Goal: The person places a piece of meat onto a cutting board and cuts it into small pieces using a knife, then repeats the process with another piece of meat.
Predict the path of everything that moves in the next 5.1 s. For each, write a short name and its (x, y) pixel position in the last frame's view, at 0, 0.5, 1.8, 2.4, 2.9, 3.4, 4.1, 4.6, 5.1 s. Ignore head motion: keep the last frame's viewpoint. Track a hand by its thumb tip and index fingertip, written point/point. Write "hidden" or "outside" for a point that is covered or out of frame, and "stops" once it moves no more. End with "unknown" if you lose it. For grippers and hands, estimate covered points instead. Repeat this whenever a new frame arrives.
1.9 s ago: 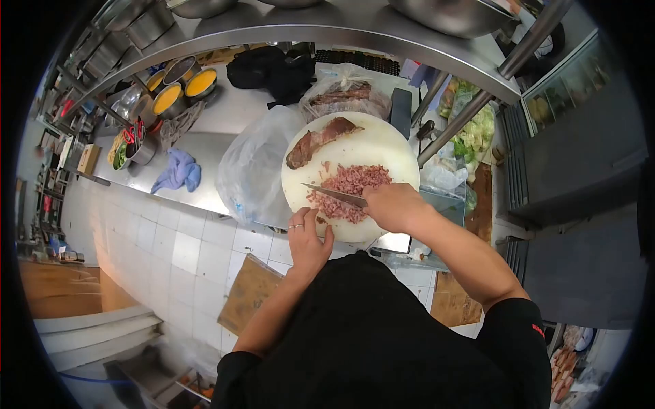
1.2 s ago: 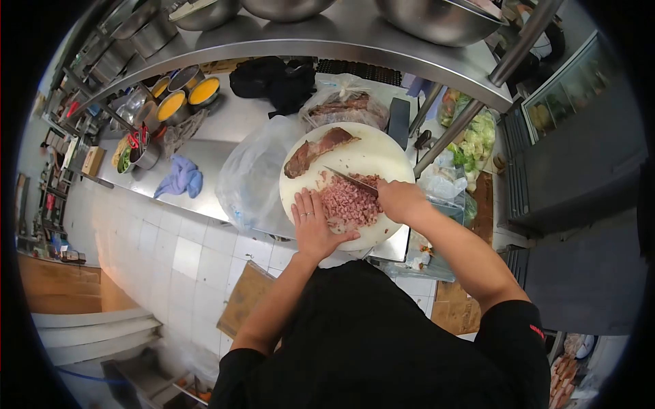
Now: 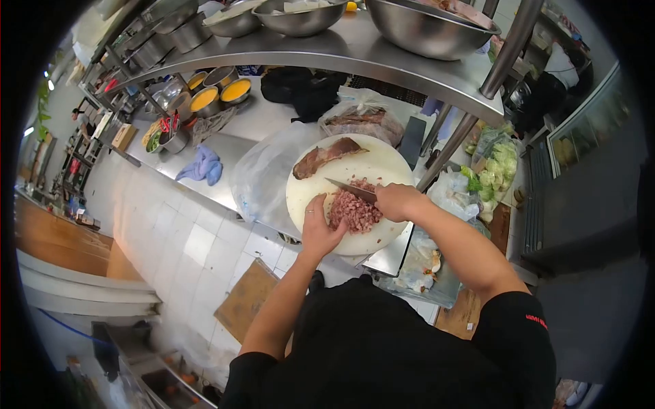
kitchen knife with dark handle: (360, 192) (360, 193) (350, 206) (334, 200) (386, 227) (287, 190) (399, 213) (380, 189) (413, 229)
pile of diced meat: (355, 210) (352, 210) (353, 204) (270, 165) (274, 169) stops
slab of brown meat: (325, 155) (325, 155) (325, 155) (325, 155) (325, 155) (325, 155) (346, 193) (340, 213) (341, 206)
left hand: (342, 217)/(322, 192) (347, 221)/(324, 196) (357, 201)/(355, 193) (276, 157)/(271, 148) (346, 218)/(337, 190) (286, 165)/(273, 144) (347, 183)/(348, 161) (361, 223)/(352, 208) (358, 217)/(362, 194)
right hand: (378, 201)/(384, 194) (378, 203)/(386, 199) (357, 234)/(356, 230) (341, 217)/(341, 209) (393, 243)/(392, 244) (294, 203)/(295, 200) (407, 247)/(414, 227) (387, 234)/(399, 214) (422, 251)/(427, 246)

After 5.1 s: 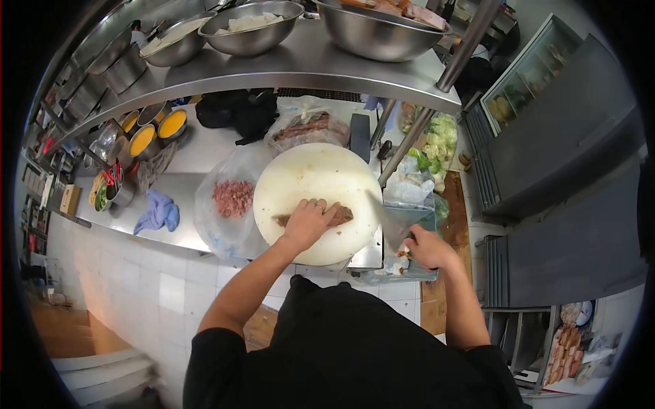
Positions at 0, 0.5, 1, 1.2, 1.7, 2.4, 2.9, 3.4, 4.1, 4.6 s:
kitchen knife with dark handle: (390, 222) (361, 217) (351, 219) (350, 215) (344, 216) (341, 219) (335, 216) (323, 217) stops
left hand: (334, 225)/(332, 202) (337, 229)/(337, 220) (336, 229)/(338, 219) (336, 229)/(338, 220) (333, 228)/(333, 220) (323, 225)/(323, 217) (326, 231)/(320, 220) (312, 226)/(305, 216) (318, 227)/(310, 221) unknown
right hand: (405, 239)/(407, 233) (392, 233)/(388, 223) (379, 228)/(380, 221) (375, 220)/(375, 214) (367, 226)/(371, 219) (365, 229)/(369, 223) (354, 224)/(360, 214) (341, 229)/(344, 216) (345, 228)/(348, 221) unknown

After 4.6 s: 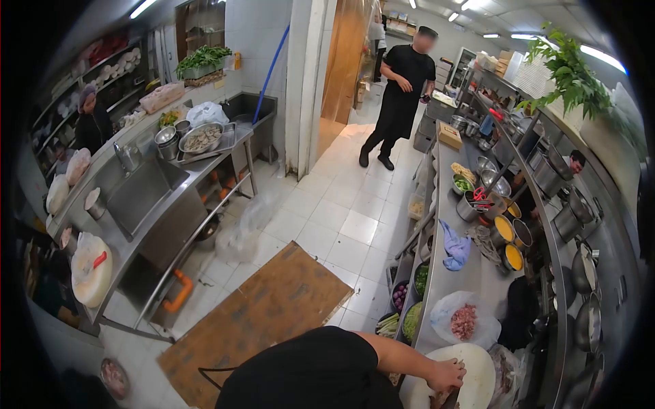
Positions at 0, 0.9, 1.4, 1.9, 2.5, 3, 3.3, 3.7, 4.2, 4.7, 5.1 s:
kitchen knife with dark handle: (456, 395) (457, 394) outside (460, 397) (466, 398) (467, 405) (469, 396) (466, 398) (465, 395) (469, 396) (463, 388)
slab of brown meat: (446, 390) (445, 383) (442, 388) (443, 385) (447, 387) (446, 387) (449, 383) (447, 382) (446, 381) (452, 375) (449, 376)

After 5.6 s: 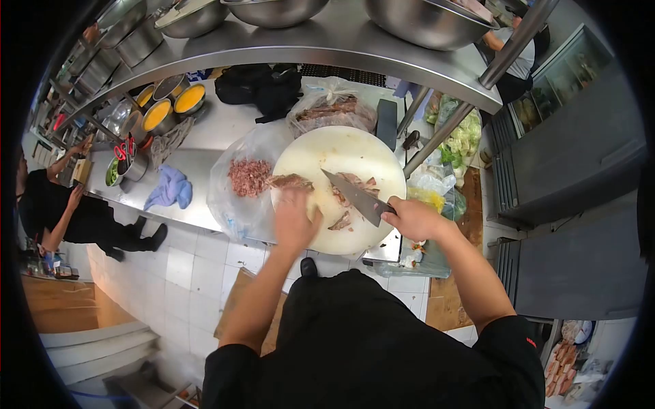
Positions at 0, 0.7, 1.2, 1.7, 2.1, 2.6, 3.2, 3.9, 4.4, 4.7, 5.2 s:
kitchen knife with dark handle: (363, 200) (370, 221) (357, 217) (362, 206) (387, 200) (396, 202) (380, 198) (373, 204) (378, 199) (368, 205) (369, 203)
pile of meat slices: (356, 187) (356, 187) (356, 187) (356, 187) (367, 199) (370, 218) (367, 216) (368, 213) (368, 214) (362, 209) (361, 207)
left hand: (315, 203)/(312, 188) (341, 218)/(344, 213) (333, 215)/(339, 213) (334, 207)/(338, 197) (372, 206)/(360, 175) (375, 214)/(367, 187) (363, 203)/(363, 197) (361, 202)/(361, 200) (356, 202)/(355, 199) (354, 205)/(353, 200) (350, 206)/(349, 199)
right hand: (384, 213)/(392, 211) (397, 236)/(402, 229) (380, 229)/(391, 224) (384, 217)/(392, 220) (406, 224)/(411, 217) (412, 224)/(420, 220) (404, 212)/(405, 207) (397, 220)/(402, 213) (402, 212)/(403, 205) (397, 220)/(397, 213) (395, 217)/(395, 210)

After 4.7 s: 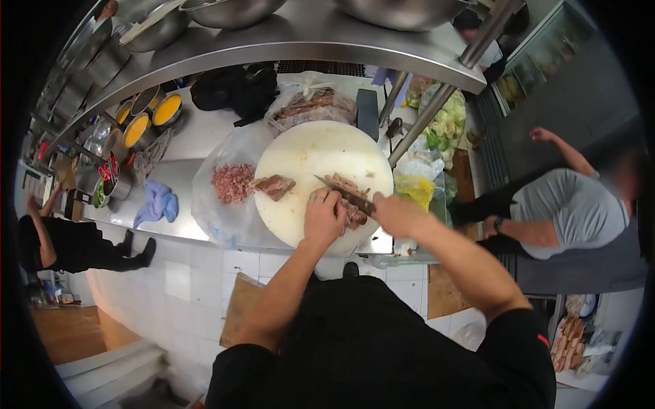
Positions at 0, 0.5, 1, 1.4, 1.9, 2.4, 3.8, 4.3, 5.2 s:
kitchen knife with dark handle: (354, 199) (354, 198) (350, 196) (357, 199) (348, 195) (344, 193) (354, 202) (358, 209) (341, 203)
pile of meat slices: (348, 204) (347, 203) (344, 201) (347, 200) (346, 201) (344, 199) (345, 196) (343, 199) (341, 192)
left hand: (339, 202)/(338, 196) (336, 202)/(334, 196) (331, 197)/(329, 191) (330, 200)/(327, 195) (332, 200)/(330, 196) (331, 202)/(328, 197) (341, 210)/(336, 205) (334, 217)/(329, 207) (339, 212)/(338, 208)
right hand: (385, 213)/(385, 205) (383, 210)/(382, 203) (374, 211)/(386, 202) (381, 211)/(388, 202) (379, 205)/(377, 196) (377, 206)/(377, 198) (374, 210)/(382, 202) (383, 222)/(385, 208) (372, 220)/(368, 208)

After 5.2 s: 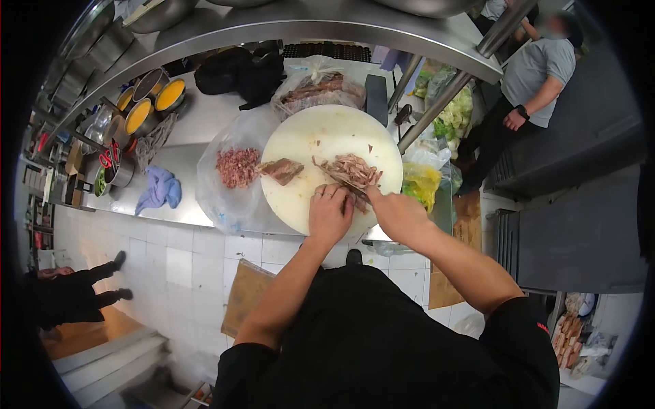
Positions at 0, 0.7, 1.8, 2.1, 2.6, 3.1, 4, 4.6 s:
kitchen knife with dark handle: (351, 187) (358, 197) (344, 197) (350, 204) (352, 207) (350, 212) (392, 147) (400, 182)
left hand: (349, 197)/(347, 193) (347, 197)/(344, 195) (337, 213)/(336, 209) (334, 210)/(335, 207) (332, 211)/(334, 209) (329, 216)/(332, 214) (356, 200)/(330, 135) (370, 201)/(366, 174)
right hand: (382, 206)/(379, 193) (385, 209)/(385, 201) (377, 216)/(375, 207) (383, 216)/(379, 206) (385, 221)/(380, 209) (386, 225)/(379, 216) (406, 186)/(410, 170) (415, 210)/(419, 192)

